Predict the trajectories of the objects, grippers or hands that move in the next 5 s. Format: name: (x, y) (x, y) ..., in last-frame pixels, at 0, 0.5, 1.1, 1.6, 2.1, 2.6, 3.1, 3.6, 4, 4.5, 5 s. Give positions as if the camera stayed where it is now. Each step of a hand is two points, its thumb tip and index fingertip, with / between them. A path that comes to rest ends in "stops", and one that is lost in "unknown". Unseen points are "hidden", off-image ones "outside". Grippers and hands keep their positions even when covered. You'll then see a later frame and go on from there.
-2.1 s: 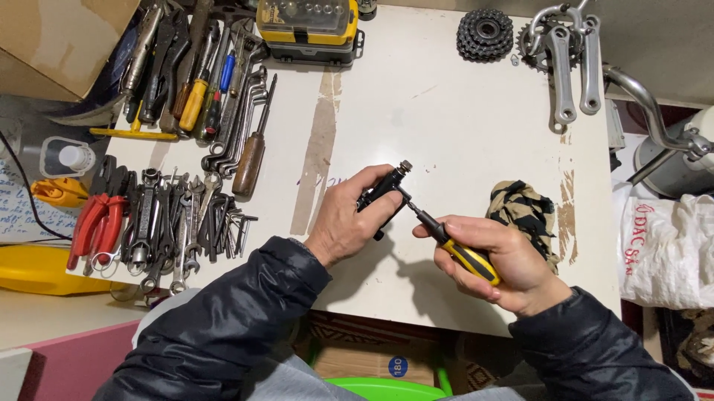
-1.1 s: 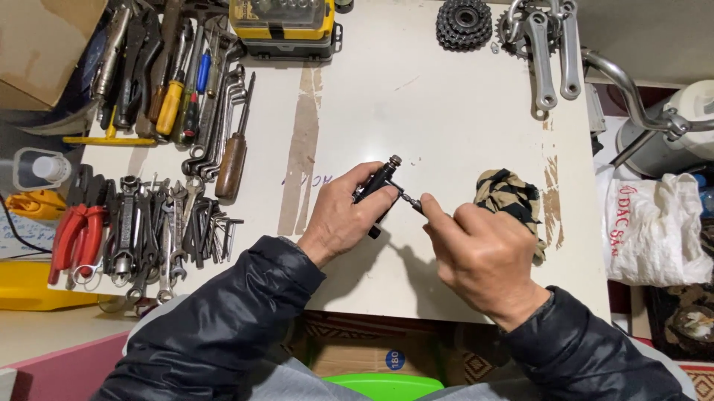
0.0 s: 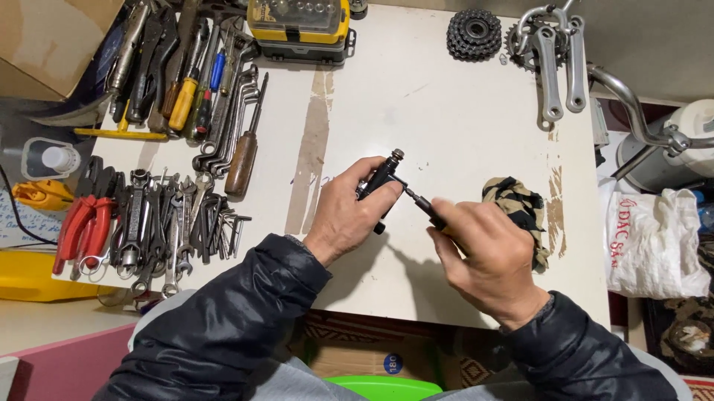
yellow and black ratchet screwdriver: (442, 224) (454, 220) (451, 224) (449, 224) (449, 221) (448, 216) (450, 218) (452, 217) (455, 203) stops
left hand: (399, 187)/(393, 169) (395, 189)/(389, 173) (398, 191)/(391, 173) (398, 190)/(391, 175) (398, 189)/(389, 173) (397, 188)/(389, 172) (399, 189)/(388, 174) (397, 189)/(387, 174) (396, 184)/(386, 172) (385, 165)/(383, 170) (375, 170)/(382, 168)
right hand: (437, 220)/(429, 202) (446, 230)/(447, 208) (438, 222)/(437, 201) (446, 214)/(438, 200) (440, 215)/(434, 203) (446, 222)/(451, 196) (452, 209)/(449, 197) (459, 204)/(449, 198) (454, 200)/(463, 192) (458, 199)/(466, 185) (448, 209)/(468, 183)

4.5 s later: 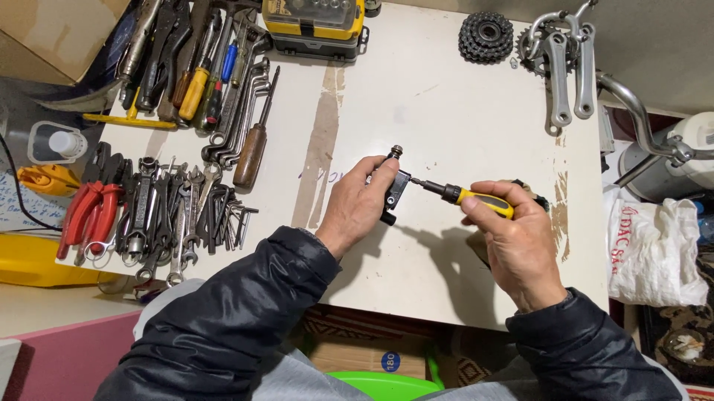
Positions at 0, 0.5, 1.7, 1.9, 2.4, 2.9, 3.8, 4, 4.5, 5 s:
yellow and black ratchet screwdriver: (463, 197) (463, 198) (460, 195) (459, 197) (456, 201) (457, 201) (457, 209) (456, 203) (456, 207) (454, 212)
left hand: (394, 160)/(391, 167) (384, 165)/(389, 164) (393, 175)/(387, 165) (391, 175)/(386, 167) (393, 174)/(388, 166) (393, 175)/(388, 166) (391, 179)/(388, 168) stops
right hand: (466, 198)/(474, 184) (456, 207)/(477, 183) (461, 198)/(468, 182) (471, 194)/(472, 184) (462, 202)/(464, 190) (463, 201)/(468, 188) (471, 196)/(460, 198) (456, 205)/(464, 186) (445, 219)/(451, 194) (442, 225)/(449, 196)

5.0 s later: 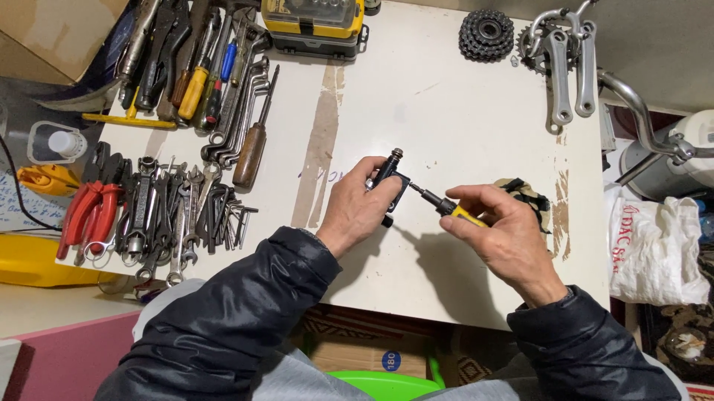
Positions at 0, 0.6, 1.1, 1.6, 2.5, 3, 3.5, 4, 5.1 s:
yellow and black ratchet screwdriver: (456, 212) (457, 215) (456, 216) (443, 231) (441, 245) (448, 230) (461, 219) (455, 222) (458, 208)
left hand: (395, 180)/(391, 170) (398, 181)/(392, 170) (404, 180)/(394, 172) (398, 168)/(394, 170) (405, 174)/(399, 161) (406, 175)/(387, 152) (412, 172)/(396, 147) (405, 158)/(398, 156) (403, 154)/(396, 152)
right hand: (444, 224)/(451, 196) (439, 221)/(439, 193) (442, 218)/(438, 195) (432, 236)/(421, 219) (438, 229)/(422, 227) (437, 240)/(440, 213) (457, 223)/(462, 208) (443, 221)/(449, 205) (484, 197)/(472, 196)

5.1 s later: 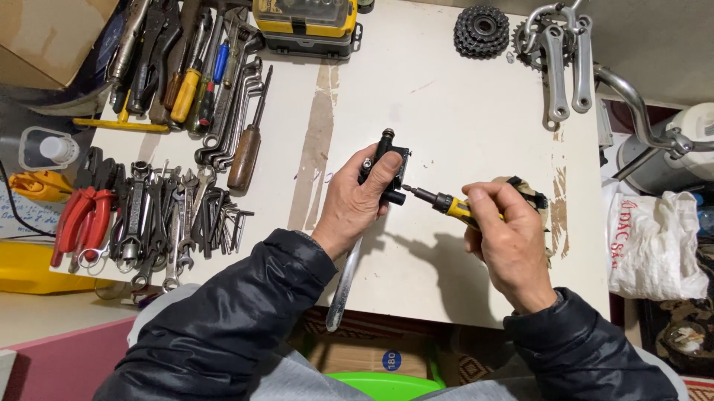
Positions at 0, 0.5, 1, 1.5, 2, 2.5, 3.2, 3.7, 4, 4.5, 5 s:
right hand: (479, 195)/(467, 194) (475, 195)/(471, 182) (487, 184)/(472, 182) (469, 199)/(474, 176) (470, 201)/(480, 174) (467, 200)/(472, 186) (459, 202)/(465, 188) (462, 196)/(463, 192) (455, 208)/(471, 184) (452, 217)/(466, 188) (454, 210)/(466, 189)

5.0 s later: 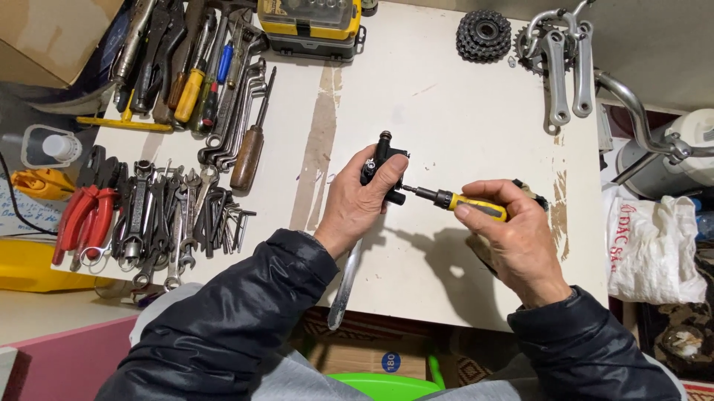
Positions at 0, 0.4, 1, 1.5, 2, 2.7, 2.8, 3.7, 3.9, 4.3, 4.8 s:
yellow and black ratchet screwdriver: (454, 202) (455, 200) (452, 201) (453, 207) (454, 205) (447, 216) (445, 221) (451, 212) stops
right hand: (454, 210)/(466, 189) (458, 207)/(468, 186) (458, 207)/(466, 184) (471, 192)/(462, 189) (458, 211)/(469, 182) (456, 203)/(440, 231) (453, 207)/(436, 234) (443, 220)/(442, 200) (440, 219)/(440, 198) (463, 203)/(440, 207) (439, 223)/(437, 203)

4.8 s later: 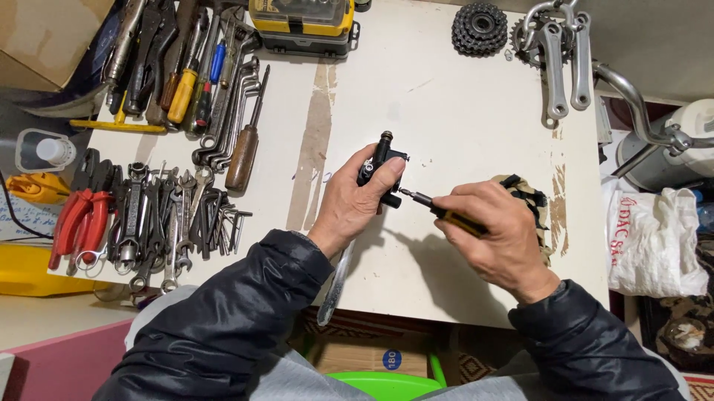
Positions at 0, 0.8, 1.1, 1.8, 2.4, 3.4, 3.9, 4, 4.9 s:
yellow and black ratchet screwdriver: (447, 213) (450, 210) (446, 212) (450, 209) (462, 198) stops
left hand: (402, 160)/(389, 150) (402, 160)/(388, 150) (400, 157)/(387, 150) (403, 161)/(389, 154) (402, 162)/(393, 157) (410, 176)/(395, 155) stops
right hand: (437, 220)/(435, 200) (443, 224)/(445, 198) (435, 221)/(433, 192) (441, 213)/(438, 192) (456, 199)/(456, 182) (463, 200)/(461, 185) stops

